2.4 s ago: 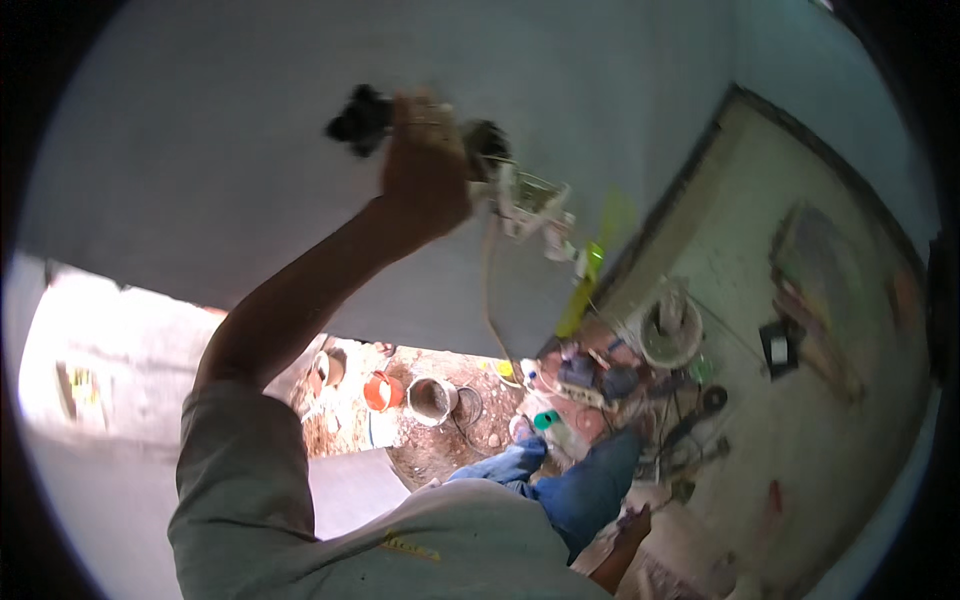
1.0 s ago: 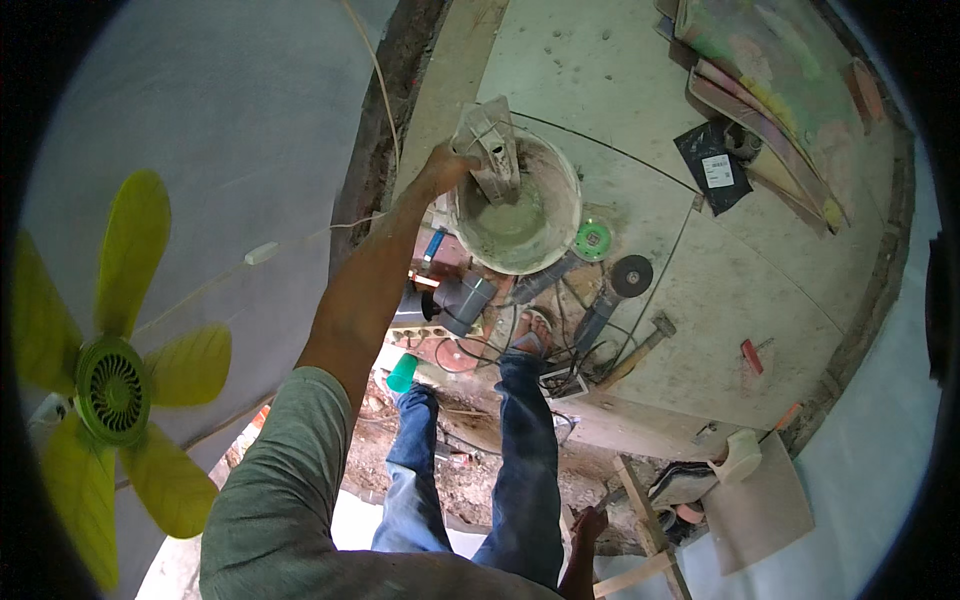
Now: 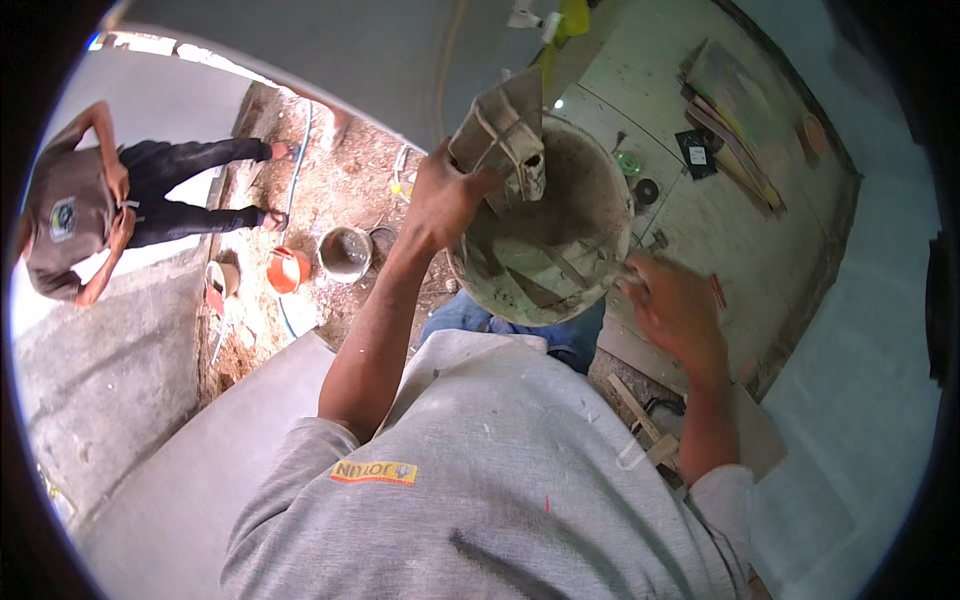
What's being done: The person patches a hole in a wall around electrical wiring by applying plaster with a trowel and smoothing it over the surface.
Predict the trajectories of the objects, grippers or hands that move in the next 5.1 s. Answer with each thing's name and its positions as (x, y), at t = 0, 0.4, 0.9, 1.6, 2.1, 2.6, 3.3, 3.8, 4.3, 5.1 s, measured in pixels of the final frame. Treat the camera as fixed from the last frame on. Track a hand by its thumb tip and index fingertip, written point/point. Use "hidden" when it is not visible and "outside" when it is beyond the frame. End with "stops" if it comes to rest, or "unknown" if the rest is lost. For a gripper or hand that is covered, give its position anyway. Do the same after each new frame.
plaster bucket: (540, 222) (466, 248) (479, 244) (444, 216) (393, 231) (329, 257) (322, 263) stops
plaster-covered float: (502, 138) (438, 141) (474, 136) (387, 139) (330, 238) (297, 304) (294, 300) (294, 298) stops
pointed metal trowel: (558, 270) (498, 289) (493, 262) (512, 258) (539, 105) outside outside outside outside hidden
left hand: (501, 178)/(494, 151) (396, 207)/(395, 187) (413, 206)/(405, 182) (353, 187)/(360, 181) (315, 280)/(315, 281) (289, 336)/(284, 311) (285, 324)/(286, 303) (284, 320)/(287, 301) (282, 320)/(285, 300) (287, 313)/(290, 293)
right hand: (635, 292)/(637, 264) (532, 282)/(536, 280) (515, 250)/(519, 234) (574, 270)/(565, 250) (600, 138)/(576, 132) (505, 6)/(494, 9) outside outside outside outside

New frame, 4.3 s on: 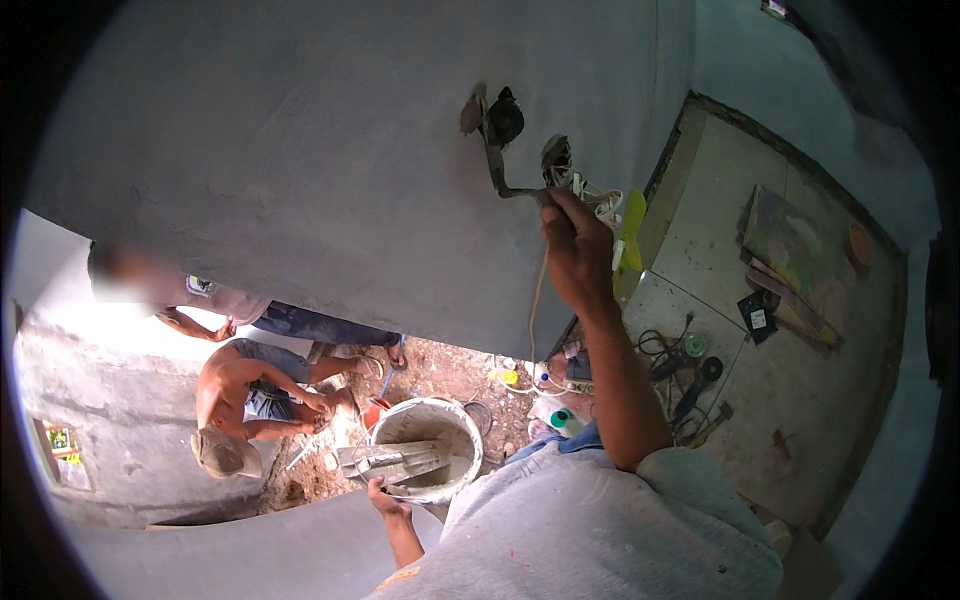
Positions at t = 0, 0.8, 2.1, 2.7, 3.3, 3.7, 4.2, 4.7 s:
pointed metal trowel: (495, 159) (484, 147) (469, 154) (491, 226) (489, 194) (478, 183) (477, 179) (494, 199)
right hand: (544, 213)/(542, 200) (515, 221)/(508, 217) (518, 205)/(518, 191) (539, 273)/(511, 275) (525, 248)/(527, 233) (518, 238)/(521, 223) (521, 235)/(523, 220) (534, 252)/(536, 238)

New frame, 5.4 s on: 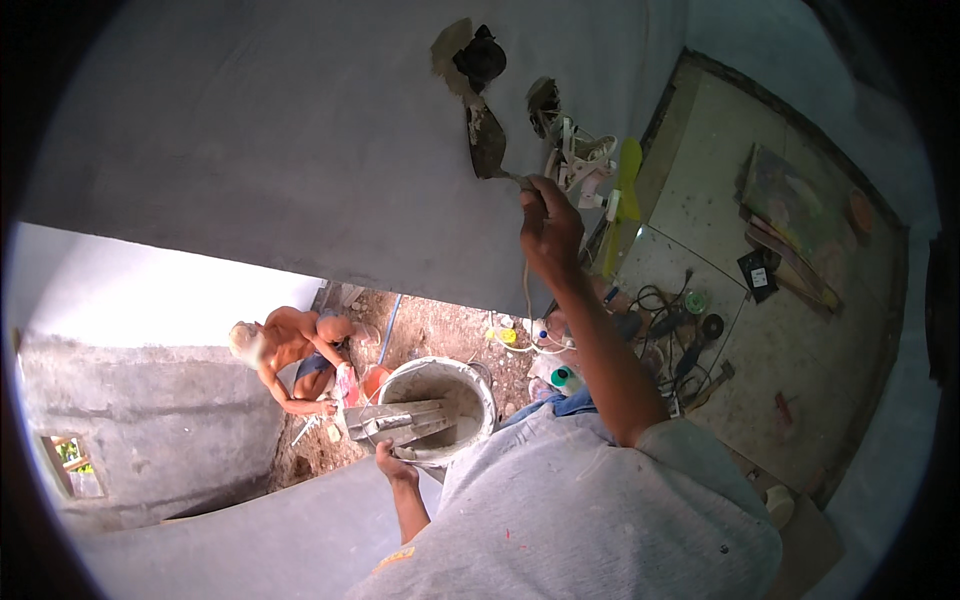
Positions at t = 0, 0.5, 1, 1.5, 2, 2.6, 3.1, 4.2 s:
plaster bucket: (435, 411) (432, 406) (453, 395) (451, 404) (458, 405) (462, 402) (454, 401) (473, 398)
plaster-covered float: (396, 421) (384, 420) (399, 404) (399, 403) (409, 385) (414, 378) (403, 383) (449, 421)
pointed metal trowel: (486, 144) (516, 277) (532, 362) (542, 391) (487, 396) (499, 399) (492, 403) (510, 408)
left hand: (386, 441)/(389, 428) (386, 438)/(392, 433) (401, 424)/(405, 418) (405, 418)/(406, 409) (420, 404)/(415, 394) (423, 399)/(417, 387) (416, 401)/(411, 390) (443, 438)/(439, 421)
right hand: (525, 201)/(527, 186) (571, 302)/(574, 294) (560, 370)/(560, 376) (569, 383)/(565, 375) (497, 384)/(499, 378) (503, 379)/(504, 373) (511, 381)/(509, 376) (546, 406)/(544, 413)

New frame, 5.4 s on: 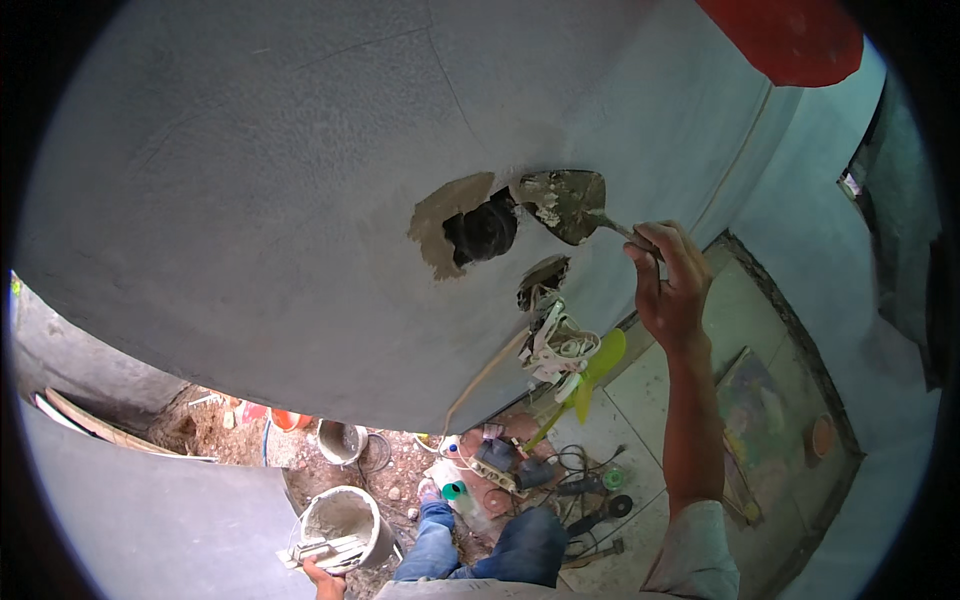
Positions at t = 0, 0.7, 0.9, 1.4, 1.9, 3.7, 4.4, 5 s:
pointed metal trowel: (570, 206) (596, 220) (587, 185) (581, 178) (581, 190) (584, 218) (560, 241) (578, 299)
right hand: (630, 247)/(640, 234) (644, 259)/(654, 247) (657, 218)/(661, 207) (658, 194)/(664, 190) (648, 209)/(653, 202) (628, 249)/(634, 244) (614, 266)/(619, 261) (604, 328)/(591, 343)

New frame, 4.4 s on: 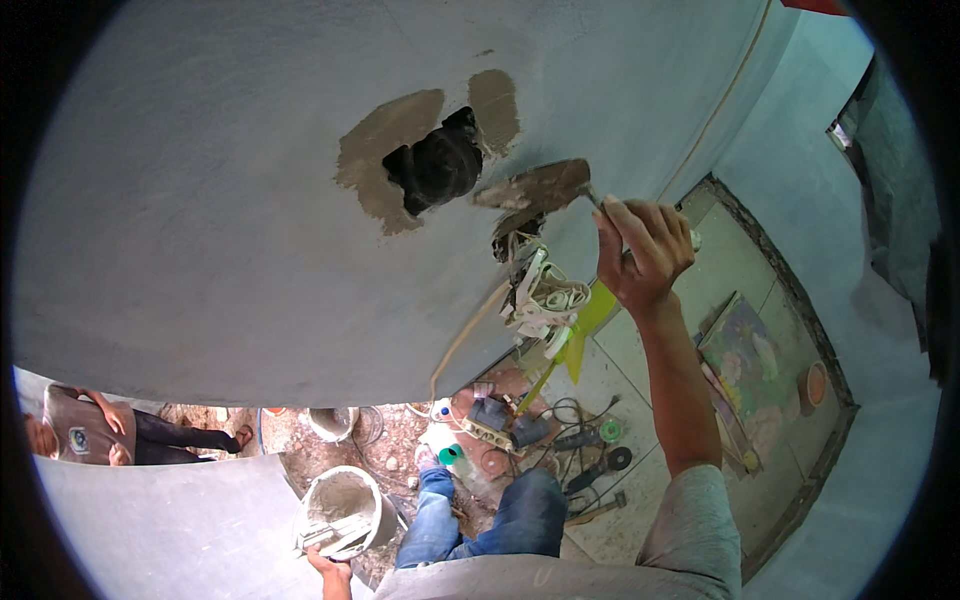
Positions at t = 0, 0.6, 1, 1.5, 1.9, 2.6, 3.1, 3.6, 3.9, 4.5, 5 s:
pointed metal trowel: (543, 186) (568, 249) (546, 189) (583, 189) (551, 150) (552, 194) (545, 135) (547, 169) (548, 139) (552, 78) (551, 126)
right hand: (607, 211)/(612, 205) (600, 281)/(586, 298) (583, 227)/(590, 226) (612, 227)/(620, 231) (615, 178)/(629, 190) (612, 209)/(625, 218) (607, 164)/(620, 173) (606, 187)/(618, 192) (609, 153)/(623, 157) (621, 98)/(637, 102) (613, 142)/(629, 151)

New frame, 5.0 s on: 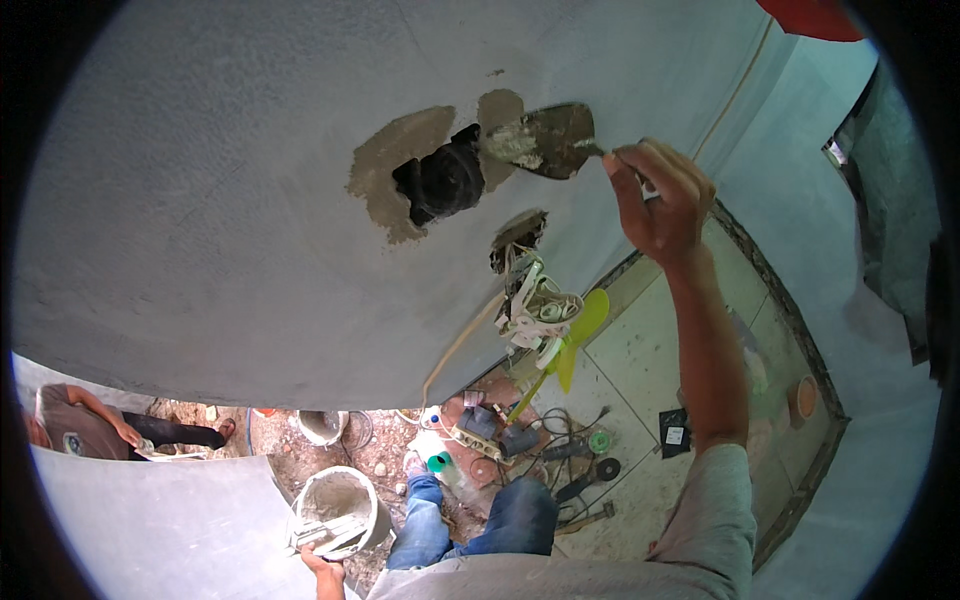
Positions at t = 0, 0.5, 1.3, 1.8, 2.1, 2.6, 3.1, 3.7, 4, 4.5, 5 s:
plaster bucket: (341, 511) (341, 512) (338, 510) (328, 498) (310, 481) (271, 494) (269, 496) (263, 502) (267, 501) (271, 507) (288, 488)
plaster-covered float: (326, 532) (326, 533) (323, 532) (302, 518) (271, 488) (229, 486) (228, 480) (224, 475) (229, 471) (233, 473) (244, 478)
pointed metal trowel: (552, 141) (551, 144) (565, 194) (578, 387) (400, 497) (375, 495) (317, 493) (312, 493) (314, 510) (316, 508) (324, 517)
left hand: (309, 541)/(314, 525) (310, 542)/(315, 526) (306, 539)/(312, 524) (299, 524)/(305, 511) (273, 501)/(277, 498) (242, 508)/(232, 490) (240, 501)/(232, 482) (236, 498)/(227, 479) (240, 496)/(232, 474) (243, 498)/(235, 476) (244, 498)/(252, 482)
right hand: (612, 158)/(626, 168) (613, 168)/(628, 178) (622, 210)/(634, 217) (622, 389)/(631, 398) (419, 522)/(419, 523) (404, 506)/(409, 502) (347, 503)/(345, 494) (323, 489)/(329, 486) (326, 500)/(332, 494) (325, 496)/(329, 482) (364, 527)/(367, 520)

